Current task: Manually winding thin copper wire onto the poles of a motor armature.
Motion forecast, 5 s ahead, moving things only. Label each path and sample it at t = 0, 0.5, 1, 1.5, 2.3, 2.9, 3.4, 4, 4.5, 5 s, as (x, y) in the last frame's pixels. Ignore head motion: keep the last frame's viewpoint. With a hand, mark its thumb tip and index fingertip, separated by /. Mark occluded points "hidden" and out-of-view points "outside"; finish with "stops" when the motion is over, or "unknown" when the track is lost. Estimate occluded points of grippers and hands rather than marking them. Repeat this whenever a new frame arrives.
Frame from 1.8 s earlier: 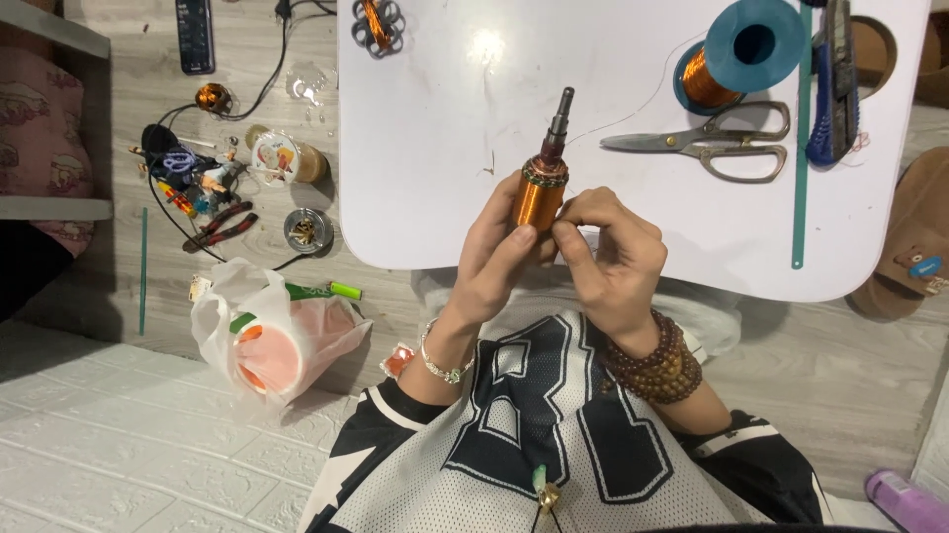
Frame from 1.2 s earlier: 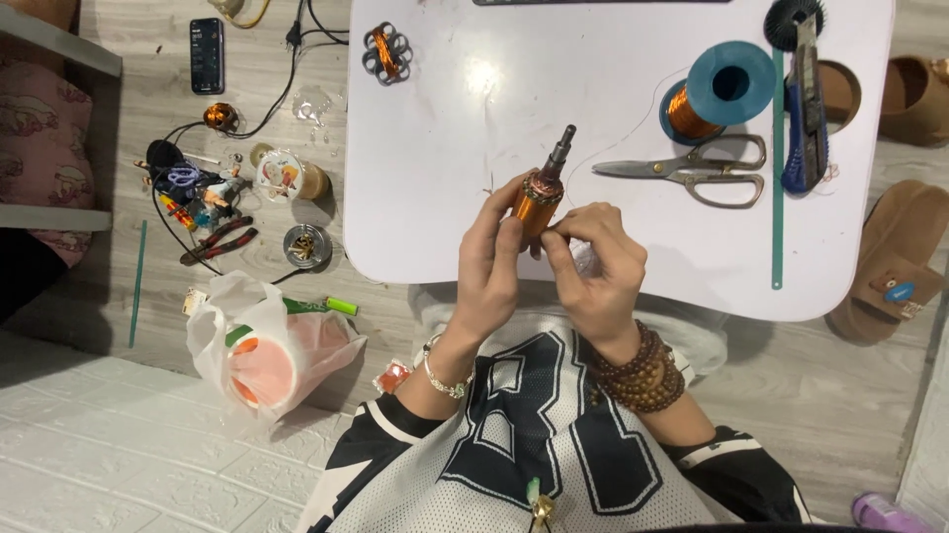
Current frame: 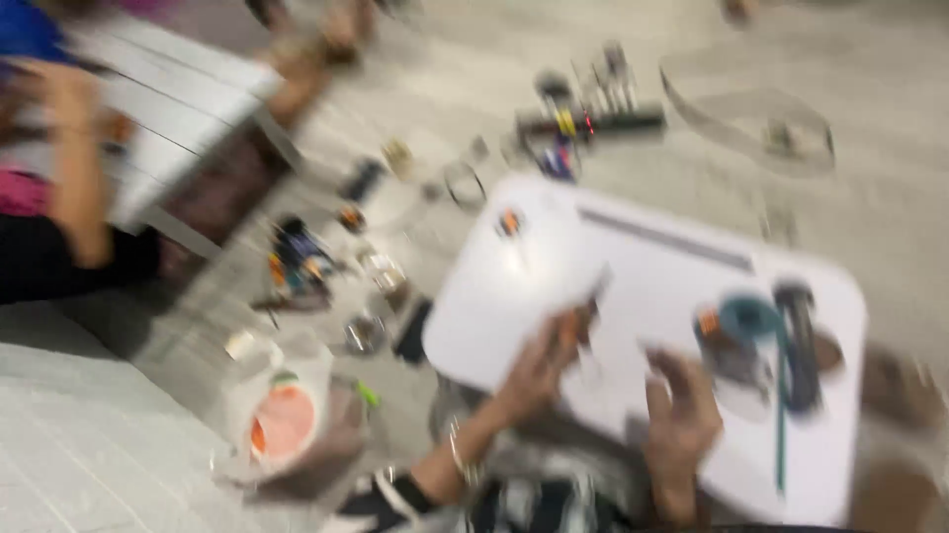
copper-wound motor armature: (578, 321) (585, 305) (584, 305) (567, 307) (574, 315) (586, 330) (593, 326) (607, 331) (612, 343) (600, 329)
thin copper wire strand: hidden (625, 309) (618, 323) (611, 334) (619, 329) (610, 337) (633, 342) (644, 332) (638, 303) (632, 280)
left hand: (577, 352)/(581, 316) (581, 331)/(595, 286) (584, 332)/(594, 297) (565, 330)/(582, 295) (571, 341)/(583, 302) (579, 356)/(594, 312) (586, 354)/(596, 305) (597, 359)/(611, 315) (615, 363)/(626, 328) (593, 350)/(608, 328)
right hand: (649, 387)/(663, 353) (679, 368)/(662, 355) (608, 367)/(614, 347) (632, 355)/(612, 342) (667, 379)/(677, 351) (626, 368)/(621, 370) (617, 380)/(614, 377) (637, 372)/(640, 361) (611, 376)/(619, 341) (602, 401)/(656, 368)

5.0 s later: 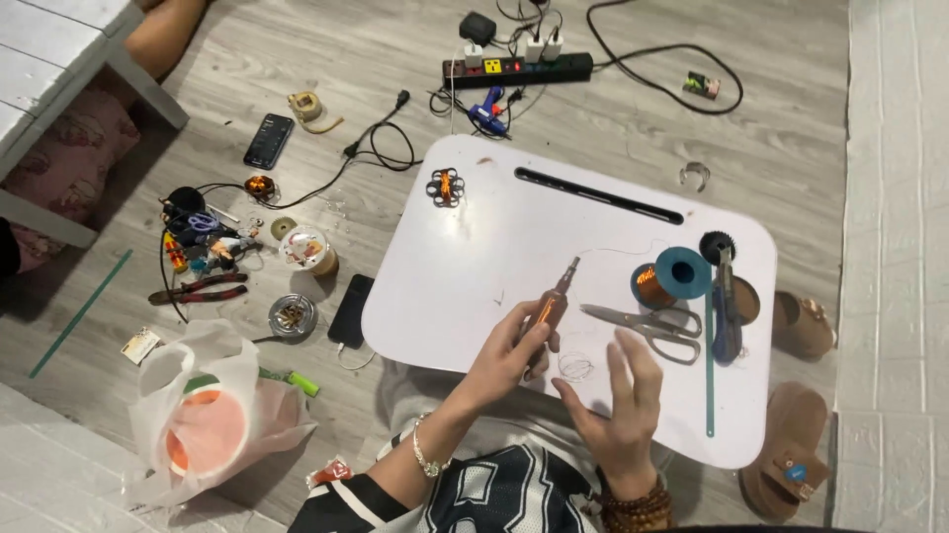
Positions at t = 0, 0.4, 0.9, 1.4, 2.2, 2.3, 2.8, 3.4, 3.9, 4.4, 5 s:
thin copper wire strand: (581, 258) (578, 337) (572, 258) (573, 277) (575, 308) (573, 294) (553, 343) (561, 286) (562, 287) (580, 304) (561, 258)
left hand: (545, 329)/(557, 306) (543, 319)/(557, 302) (537, 314)/(552, 293) (541, 327)/(550, 296) (542, 327)/(550, 292) (544, 328)/(552, 293) (539, 332)/(551, 300) (548, 355)/(561, 313) (541, 343)/(564, 313) (538, 341)/(543, 303) (529, 332)/(537, 308)
right hand: (553, 378)/(610, 344) (578, 354)/(580, 342) (574, 354)/(581, 334) (584, 349)/(592, 326) (584, 334)/(587, 320) (582, 335)/(584, 325) (553, 349)/(558, 343) (559, 349)/(559, 352) (560, 348)/(561, 351) (562, 355)/(571, 342) (567, 344)/(568, 304)

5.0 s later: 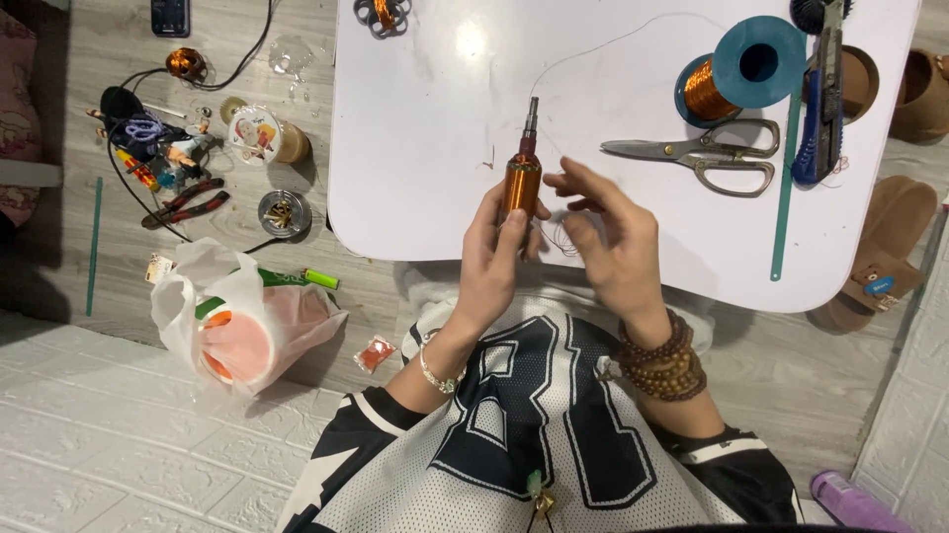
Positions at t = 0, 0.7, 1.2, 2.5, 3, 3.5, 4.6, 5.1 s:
copper-wound motor armature: (522, 181) (569, 218) (581, 230) (607, 239) (624, 246) (632, 240) (633, 256) (616, 251)
thin copper wire strand: (540, 96) (579, 119) (572, 157) hidden (577, 161) (572, 180) (584, 185) (577, 182)
left hand: (517, 207)/(526, 170) (557, 244)/(574, 224) (568, 251)/(594, 217) (583, 267)/(585, 181) (582, 275)/(587, 232) (570, 248)/(575, 244) (571, 256)/(579, 247) (566, 273)/(566, 253)
right hand: (559, 222)/(562, 160) (548, 241)/(537, 162) (584, 259)/(607, 172) (594, 249)/(584, 227) (612, 248)/(611, 227) (627, 244)/(627, 226) (617, 263)/(629, 221) (598, 259)/(613, 219)

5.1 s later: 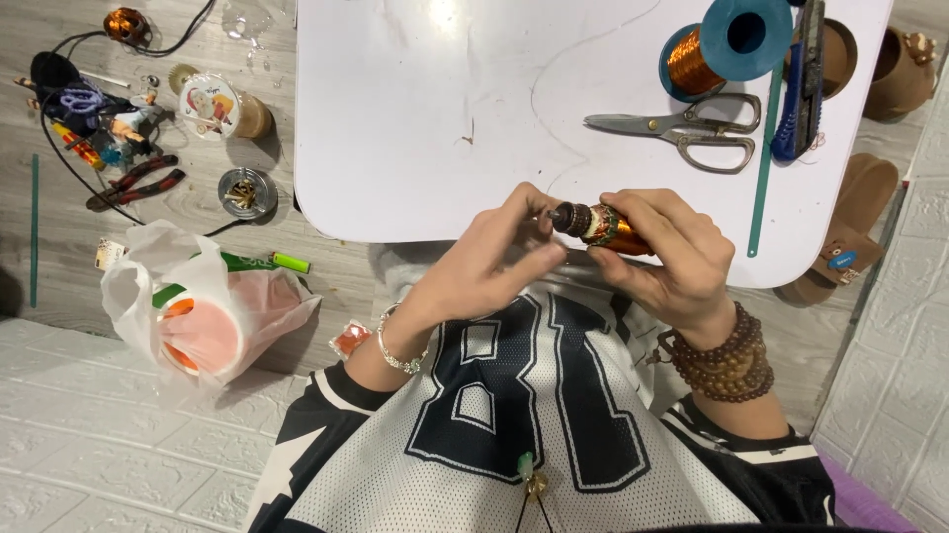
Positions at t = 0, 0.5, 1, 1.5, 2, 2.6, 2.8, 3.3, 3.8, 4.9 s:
copper-wound motor armature: (611, 228) (607, 236) (620, 250) (647, 272) (703, 244) (688, 231) (675, 233) (676, 232) (669, 239) (694, 235)
thin copper wire strand: (571, 155) (590, 151) (591, 149) (504, 96) (469, 119) (561, 141) (549, 153) (553, 162) (523, 182) (535, 185)
left hand: (559, 252)/(558, 231) (577, 253)/(596, 207) (578, 231)/(594, 234) (501, 143)/(515, 149) (435, 143)/(449, 143) (526, 211)/(529, 187) (577, 223)/(589, 183) (583, 265)/(585, 253) (588, 271)/(572, 275) (561, 283)/(541, 290)
right hand: (592, 236)/(608, 195) (589, 244)/(612, 204) (597, 257)/(632, 215) (629, 290)/(651, 250) (701, 252)/(699, 227) (684, 234)/(688, 205) (674, 238)/(678, 208) (680, 239)/(672, 212) (676, 248)/(667, 216) (712, 239)/(687, 208)

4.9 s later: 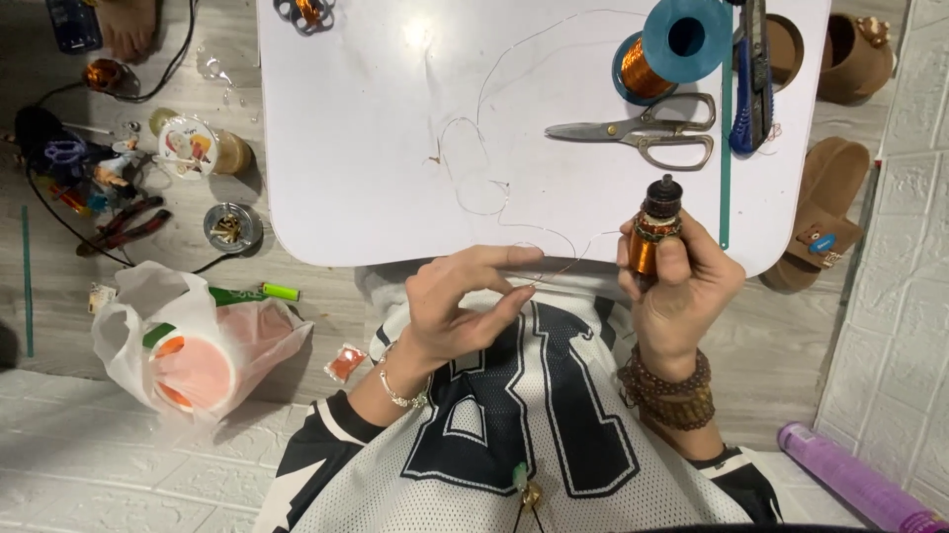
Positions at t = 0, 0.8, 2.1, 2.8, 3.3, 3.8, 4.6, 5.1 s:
copper-wound motor armature: (655, 228) (610, 253) (654, 284) (642, 284) (633, 300) (641, 288) (620, 282) (608, 283)
thin copper wire strand: (492, 192) (493, 200) (494, 170) (466, 185) (469, 189) (479, 185) (517, 162) (573, 175)
left hand: (528, 287)/(508, 296) (524, 285)/(501, 292) (538, 267)/(542, 245) (538, 268)/(533, 276) (533, 256)/(536, 269) (540, 282)/(544, 262) (556, 276)/(549, 215) (562, 261)/(561, 210)
right hand: (671, 231)/(649, 201) (628, 253)/(611, 224) (674, 298)/(639, 257) (648, 303)/(629, 255) (628, 315)/(623, 267) (648, 308)/(630, 260) (616, 302)/(615, 255) (596, 300)/(615, 251)

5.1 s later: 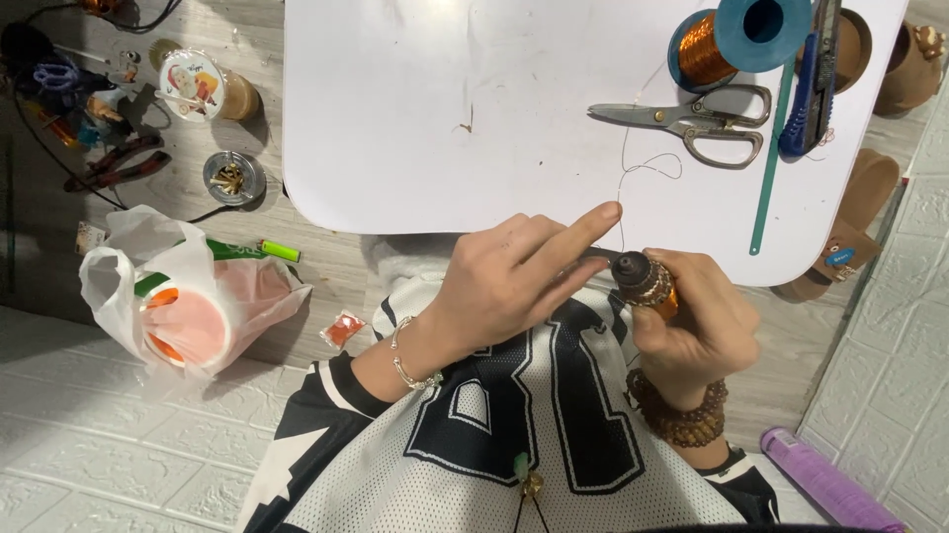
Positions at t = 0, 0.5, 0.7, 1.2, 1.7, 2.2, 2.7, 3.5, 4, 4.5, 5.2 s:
copper-wound motor armature: (645, 284) (611, 268) (613, 273) (617, 246) (612, 244) (627, 229) (629, 232) (617, 257) (597, 281) (611, 297) (706, 275)
thin copper wire strand: (630, 167) (551, 145) (510, 137) (458, 149) (460, 147) (453, 154) (464, 156) (488, 157) (484, 132) (469, 153) (522, 138)
left hand: (601, 257)/(616, 204) (592, 235)/(612, 179) (594, 233)/(603, 170) (535, 244)/(532, 179) (523, 237)/(555, 177) (533, 251)/(507, 209) (529, 255)/(546, 214) (520, 258)/(530, 262) (533, 257)/(529, 247) (542, 241)/(546, 235) (526, 247)/(546, 242)
right hand: (633, 300)/(653, 252) (600, 287)/(615, 241) (606, 292)/(612, 243) (611, 260)/(616, 221) (609, 259)/(610, 225) (619, 236)/(620, 212) (619, 239)/(630, 208) (611, 267)/(613, 231) (589, 297)/(592, 254) (612, 318)/(600, 269) (739, 288)/(689, 241)

